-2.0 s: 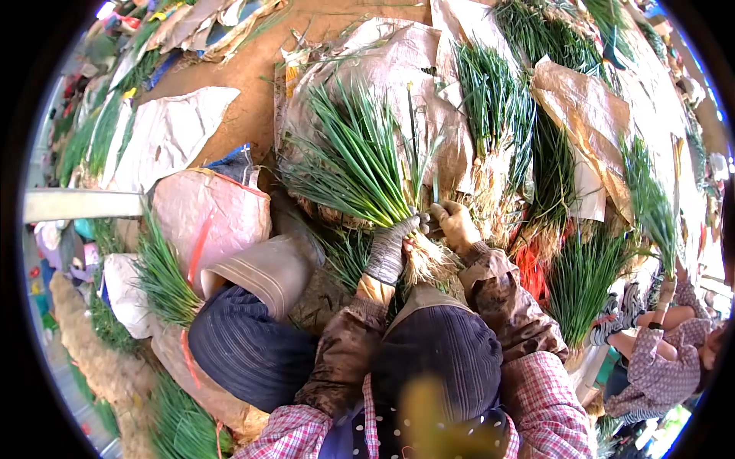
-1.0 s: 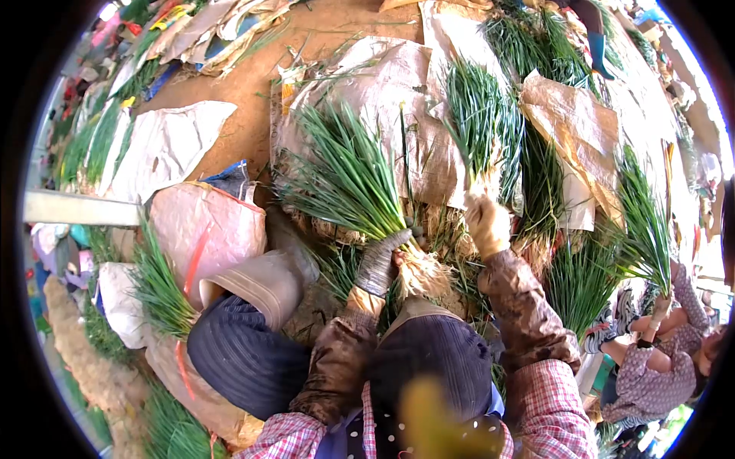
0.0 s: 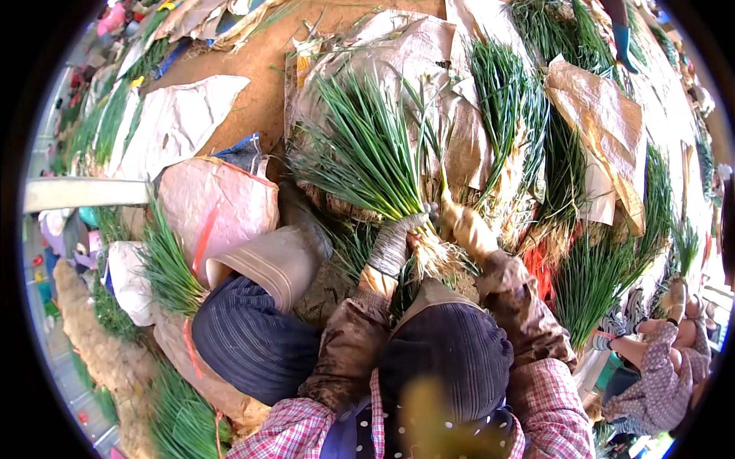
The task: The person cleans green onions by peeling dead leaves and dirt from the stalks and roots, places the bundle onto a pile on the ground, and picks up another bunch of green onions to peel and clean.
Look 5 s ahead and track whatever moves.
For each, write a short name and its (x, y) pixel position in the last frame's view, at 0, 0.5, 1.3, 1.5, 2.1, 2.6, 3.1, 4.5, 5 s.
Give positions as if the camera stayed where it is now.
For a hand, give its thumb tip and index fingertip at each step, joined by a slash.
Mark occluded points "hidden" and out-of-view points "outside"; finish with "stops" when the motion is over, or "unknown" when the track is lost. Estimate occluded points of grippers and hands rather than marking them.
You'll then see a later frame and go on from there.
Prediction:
bunch of green onions: (381, 178) (387, 177) (392, 181) (395, 179) (407, 183) (407, 181) (421, 184) (395, 172) (398, 174)
left hand: (425, 218)/(428, 209) (430, 218)/(430, 213) (438, 229)/(438, 227) (438, 225)/(442, 223) (440, 230)/(448, 231) (444, 232)/(447, 219) (457, 238)/(454, 232) (436, 226)/(440, 211) (436, 222)/(431, 220)
right hand: (444, 219)/(441, 221) (441, 183)/(446, 177) (439, 223)/(439, 222) (442, 218)/(435, 217) (442, 225)/(443, 225) (480, 192)/(492, 196) (471, 206)/(466, 210) (457, 230)/(457, 225) (449, 179)/(446, 182)

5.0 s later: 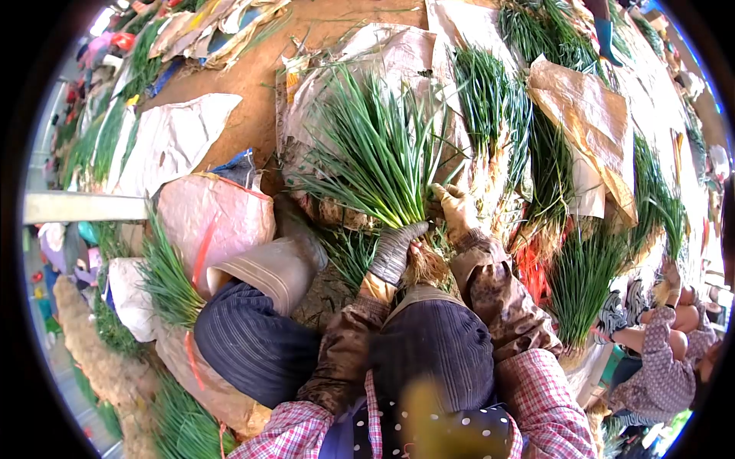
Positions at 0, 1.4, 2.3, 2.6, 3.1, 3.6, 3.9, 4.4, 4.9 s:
left hand: (424, 225)/(418, 224) (430, 223)/(435, 222) (437, 231)/(435, 224) (432, 229)/(429, 232) (409, 214)/(421, 199) (425, 222)/(428, 213) (432, 233)/(435, 225) (432, 228)/(431, 229) (430, 227)/(437, 224)
right hand: (434, 183)/(432, 186) (490, 218)/(487, 222) (465, 193)/(460, 197) (442, 208)/(441, 204) (471, 309)/(471, 303) (482, 171)/(494, 175) (448, 245)/(449, 239) (437, 209)/(437, 206) (437, 199)/(430, 205)

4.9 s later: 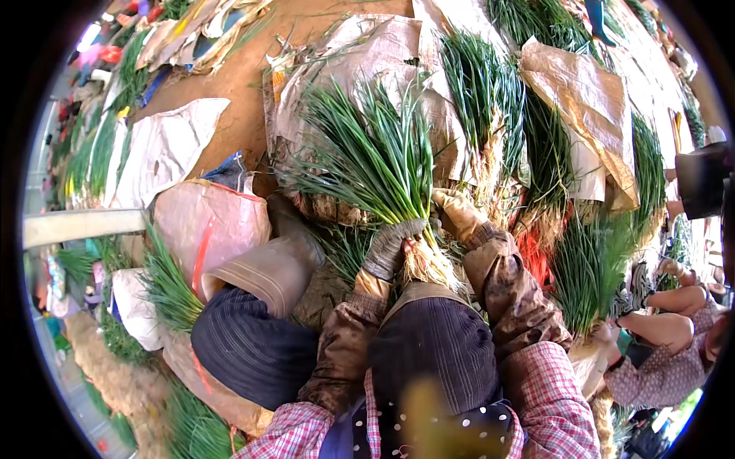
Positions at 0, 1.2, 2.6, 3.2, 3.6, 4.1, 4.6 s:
bunch of green onions: (385, 181) (374, 178) (373, 184) (370, 184) (382, 184) stops
left hand: (422, 221)/(430, 217) (415, 215)/(421, 203) (412, 218)/(419, 204) (410, 214)/(417, 198) (431, 222)/(436, 213) (418, 221)/(428, 210) (429, 228)/(430, 227)
right hand: (429, 190)/(423, 196) (463, 154)/(467, 157) (468, 165)/(475, 165) (467, 248)/(470, 241) (456, 208)/(462, 208) (481, 150)/(482, 142) (441, 209)/(437, 206)

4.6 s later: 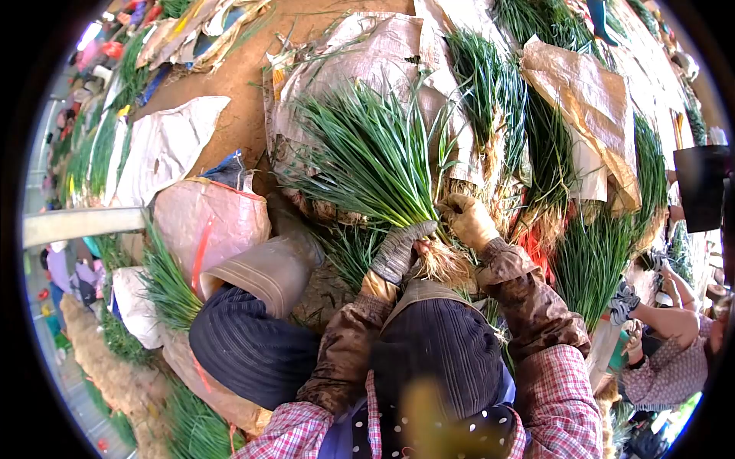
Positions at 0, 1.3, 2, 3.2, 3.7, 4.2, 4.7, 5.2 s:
bunch of green onions: (385, 184) (381, 180) (374, 182) (372, 177) (378, 179) (375, 180) (375, 180) (384, 181)
left hand: (430, 227)/(430, 226) (423, 213)/(428, 211) (418, 211)/(425, 205) (409, 212)/(422, 195) (414, 215)/(412, 219) (407, 217)/(410, 214) (415, 218)/(417, 215) (419, 218)/(418, 218)
right hand: (442, 209)/(438, 205) (451, 198)/(444, 200) (465, 183)/(470, 191) (485, 150)/(493, 145) (440, 211)/(441, 203) (449, 172)/(456, 170) (438, 194)/(443, 192) (433, 196)/(440, 198)

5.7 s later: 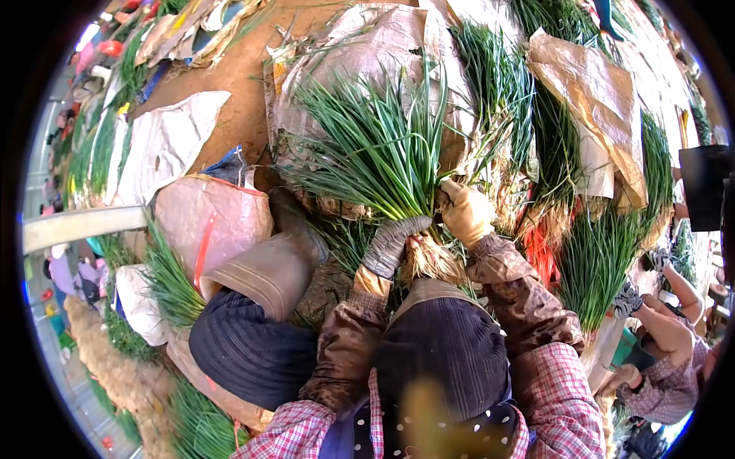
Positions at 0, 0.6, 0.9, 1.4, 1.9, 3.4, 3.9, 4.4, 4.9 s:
bunch of green onions: (390, 178) (369, 176) (373, 174) (373, 177) (390, 179) (370, 172) (379, 175) stops
left hand: (424, 222)/(423, 221) (392, 210)/(413, 190) (400, 211)/(411, 190) (399, 214)/(412, 194) (423, 224)/(424, 220) (399, 205)/(420, 192) (416, 215)/(424, 206) (417, 219)/(423, 215) (419, 218)/(423, 212)
right hand: (443, 194)/(444, 192) (454, 251)/(454, 237) (443, 200)/(463, 215) (453, 237)/(457, 237) (463, 198)/(464, 202) (453, 190)/(460, 181) (454, 206)/(456, 204) (459, 180)/(442, 182) (431, 195)/(432, 190)

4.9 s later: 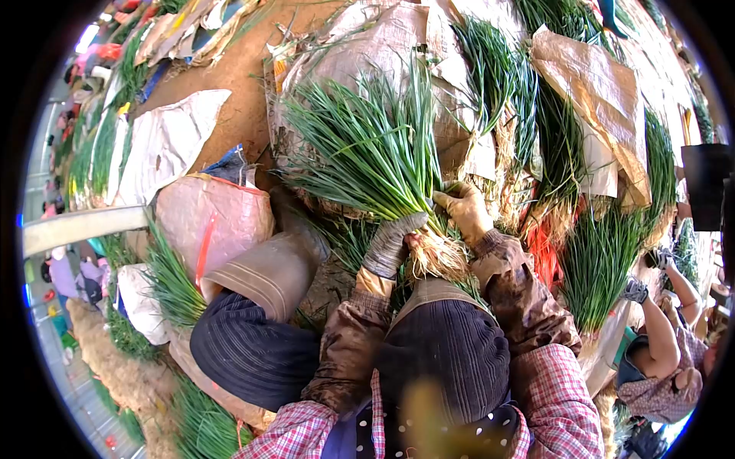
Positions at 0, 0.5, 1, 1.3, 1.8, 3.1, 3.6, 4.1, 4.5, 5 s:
left hand: (421, 218)/(425, 212) (411, 217)/(424, 206) (414, 219)/(426, 210) (410, 215)/(433, 196) (418, 216)/(433, 199) (419, 216)/(431, 204) (429, 218)/(432, 219) (415, 211)/(430, 195) (404, 206)/(423, 185) (417, 212)/(429, 198)
right hand: (434, 194)/(435, 189) (440, 178)/(432, 174) (428, 201)/(427, 195) (461, 246)/(461, 244) (480, 108)/(490, 108) (468, 157)/(479, 160) (442, 193)/(443, 190) (443, 207)/(439, 206) (506, 120)/(512, 121) (456, 225)/(449, 219)

